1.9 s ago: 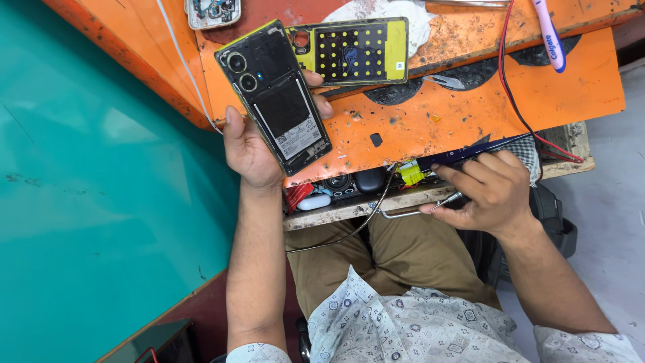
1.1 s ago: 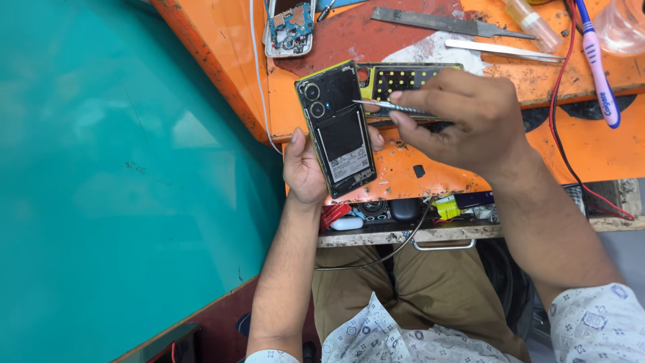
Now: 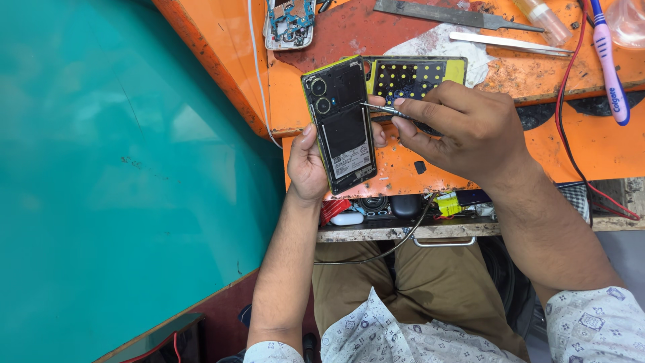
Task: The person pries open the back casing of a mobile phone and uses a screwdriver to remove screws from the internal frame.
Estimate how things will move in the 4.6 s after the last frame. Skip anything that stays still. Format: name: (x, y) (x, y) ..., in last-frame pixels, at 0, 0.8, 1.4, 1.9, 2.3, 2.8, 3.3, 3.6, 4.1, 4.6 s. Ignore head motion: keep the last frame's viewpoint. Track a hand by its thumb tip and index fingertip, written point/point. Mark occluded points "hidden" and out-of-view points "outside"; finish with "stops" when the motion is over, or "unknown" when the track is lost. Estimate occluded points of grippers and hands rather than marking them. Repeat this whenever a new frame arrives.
opened yellow-edged smartphone: (340, 125) (340, 126) (345, 122) (342, 127) (340, 134) (307, 85) (336, 17) (332, 29) (329, 37) (341, 38)
precision screwdriver: (401, 113) (403, 115) (514, 241) (480, 237) (434, 122) (437, 105) (430, 91) (413, 114) (412, 117) (417, 115)
left hand: (310, 123)/(360, 99) (310, 124)/(362, 100) (316, 120)/(365, 99) (311, 123)/(361, 103) (309, 133)/(365, 105) (261, 86)/(319, 44) (284, 7)/outside (279, 20)/outside (278, 28)/outside (298, 43)/(368, 17)
right hand: (398, 123)/(405, 107) (398, 124)/(406, 106) (513, 225)/(521, 219) (464, 228)/(481, 227) (441, 132)/(436, 116) (428, 111)/(448, 100) (429, 99)/(441, 89) (412, 120)/(421, 107) stops

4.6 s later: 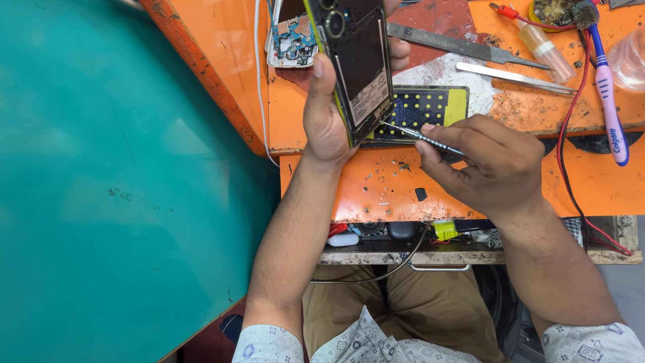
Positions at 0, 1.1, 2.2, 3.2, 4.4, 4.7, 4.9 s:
opened yellow-edged smartphone: (355, 61) (375, 62) (376, 70) (396, 74) (364, 64) (360, 64) (363, 68)
precision screwdriver: (425, 138) (433, 144) (433, 143) (446, 161) (467, 123) (430, 123) (442, 130)
left hand: (312, 63)/(381, 42) (354, 95)/(395, 41) (352, 87)/(383, 47) (371, 101)/(396, 42) (312, 55)/(385, 36) (304, 54)/(382, 42) (306, 56)/(386, 42)
right hand: (420, 142)/(431, 132) (420, 155)/(440, 111) (419, 157)/(424, 124) (414, 136)/(458, 100) (437, 130)/(464, 105) (431, 130)/(426, 105) (436, 132)/(434, 112)

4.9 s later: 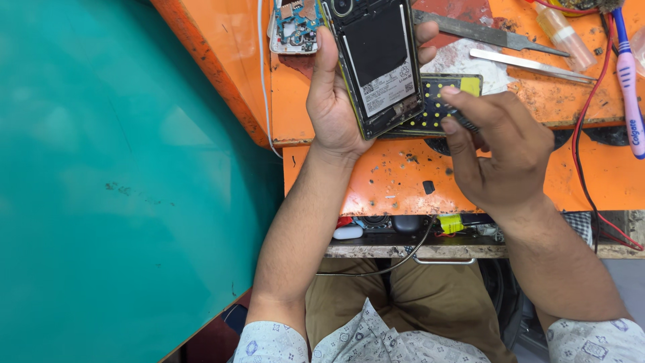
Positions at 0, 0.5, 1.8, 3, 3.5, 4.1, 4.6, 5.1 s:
opened yellow-edged smartphone: (373, 48) (382, 39) (378, 33) outside outside outside stops
precision screwdriver: (453, 113) (426, 284) (555, 245) (509, 255) (504, 246) (499, 246) (535, 234) (560, 232)
left hand: (313, 35)/(397, 20) (327, 26)/(402, 21) (318, 20)/(390, 11) outside outside outside outside outside
right hand: (448, 116)/(446, 95) (413, 270)/(435, 261) (547, 217)/(568, 225) (489, 228)/(514, 233) (484, 226)/(514, 226) (479, 230)/(502, 215) (513, 213)/(552, 206) (544, 213)/(597, 208)

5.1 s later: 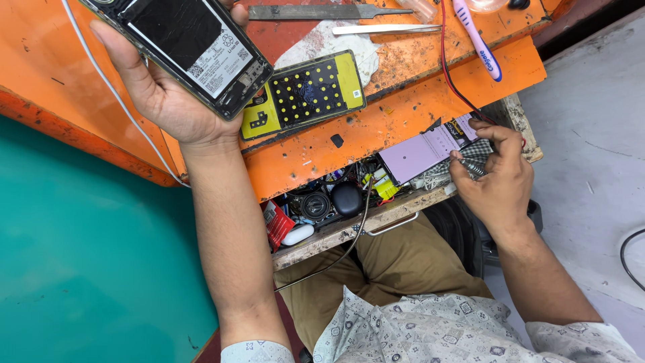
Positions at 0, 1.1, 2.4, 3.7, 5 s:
opened yellow-edged smartphone: (178, 32) (183, 35) (198, 83) (189, 82) (188, 85)
precision screwdriver: (472, 166) (454, 192) (398, 155) (305, 96) (286, 120)
left hand: (102, 43)/(160, 6) (107, 45)/(166, 12) (151, 95)/(189, 37) (141, 88)/(190, 37) (128, 92)/(187, 44)
right hand: (455, 155)/(487, 135) (430, 177)/(445, 171) (371, 183)/(375, 154) (301, 105)/(301, 87) (287, 131)/(283, 112)

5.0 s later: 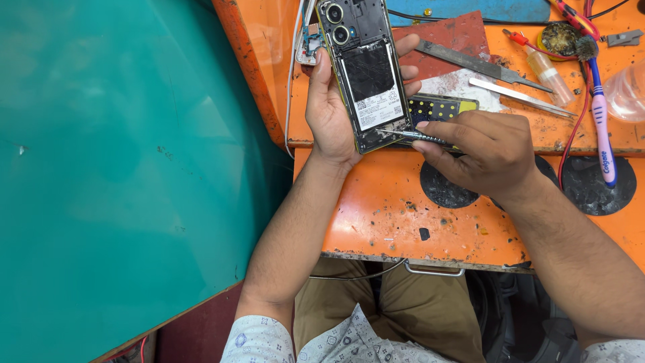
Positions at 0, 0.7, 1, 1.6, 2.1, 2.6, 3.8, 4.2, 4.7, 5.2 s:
opened yellow-edged smartphone: (364, 69) (388, 81) (388, 80) (380, 76) (373, 75) (369, 77) (366, 74) (364, 70) (358, 71) (355, 70)
precision screwdriver: (421, 136) (408, 171) (436, 151) (534, 53) (450, 132) (444, 142) (425, 145) (427, 146) (434, 139) (434, 140)
small black phone speaker cover: (384, 136) (397, 145) (414, 123) (461, 76) (499, 36) stops
left hand: (317, 52)/(386, 37) (340, 62)/(410, 49) (346, 57)/(420, 55) (331, 56)/(404, 45) (326, 58)/(394, 42) (327, 62)/(389, 45) (340, 85)/(383, 54) (341, 92)/(379, 51) (328, 84)/(374, 54) (323, 81)/(373, 45)
right hand: (415, 146)/(424, 129) (394, 143)/(404, 126) (414, 121)/(417, 111) (539, 67)/(543, 22) (438, 127)/(452, 121) (433, 144)/(447, 137) (419, 157)/(437, 142) (425, 155)/(432, 144) (423, 144)/(419, 114) (427, 156)/(422, 124)

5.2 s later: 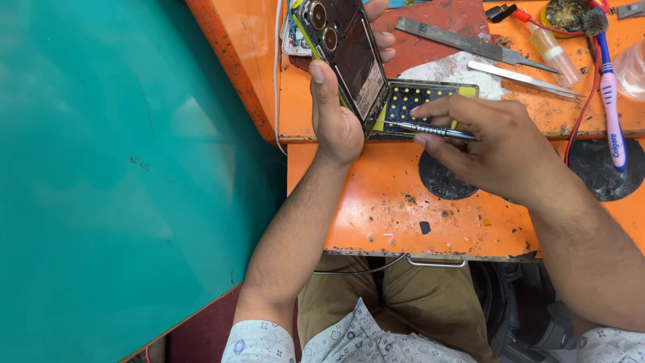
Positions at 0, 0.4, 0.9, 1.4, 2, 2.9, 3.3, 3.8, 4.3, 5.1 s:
opened yellow-edged smartphone: (345, 58) (347, 58) (349, 58) (367, 59) (362, 60) (337, 61) (338, 61) (346, 56) (347, 52) (344, 50)
precision screwdriver: (431, 129) (431, 129) (436, 119) (428, 128) (431, 129) (419, 140) (419, 143) (416, 143) (419, 145) (412, 143)
left hand: (311, 72)/(363, 30) (315, 72)/(367, 33) (318, 84)/(366, 35) (348, 94)/(371, 27) (339, 86)/(367, 32) (300, 67)/(350, 31) (302, 68)/(349, 26) (326, 92)/(346, 25) (326, 95)/(352, 25) (326, 82)/(341, 15)
right hand: (424, 147)/(418, 112) (417, 150)/(417, 110) (410, 121)/(432, 86) (399, 128)/(409, 89) (411, 129)/(423, 101) (414, 145)/(417, 121) (416, 151)/(416, 136) (410, 151)/(414, 143) (405, 153)/(415, 139) (398, 166)/(408, 134)

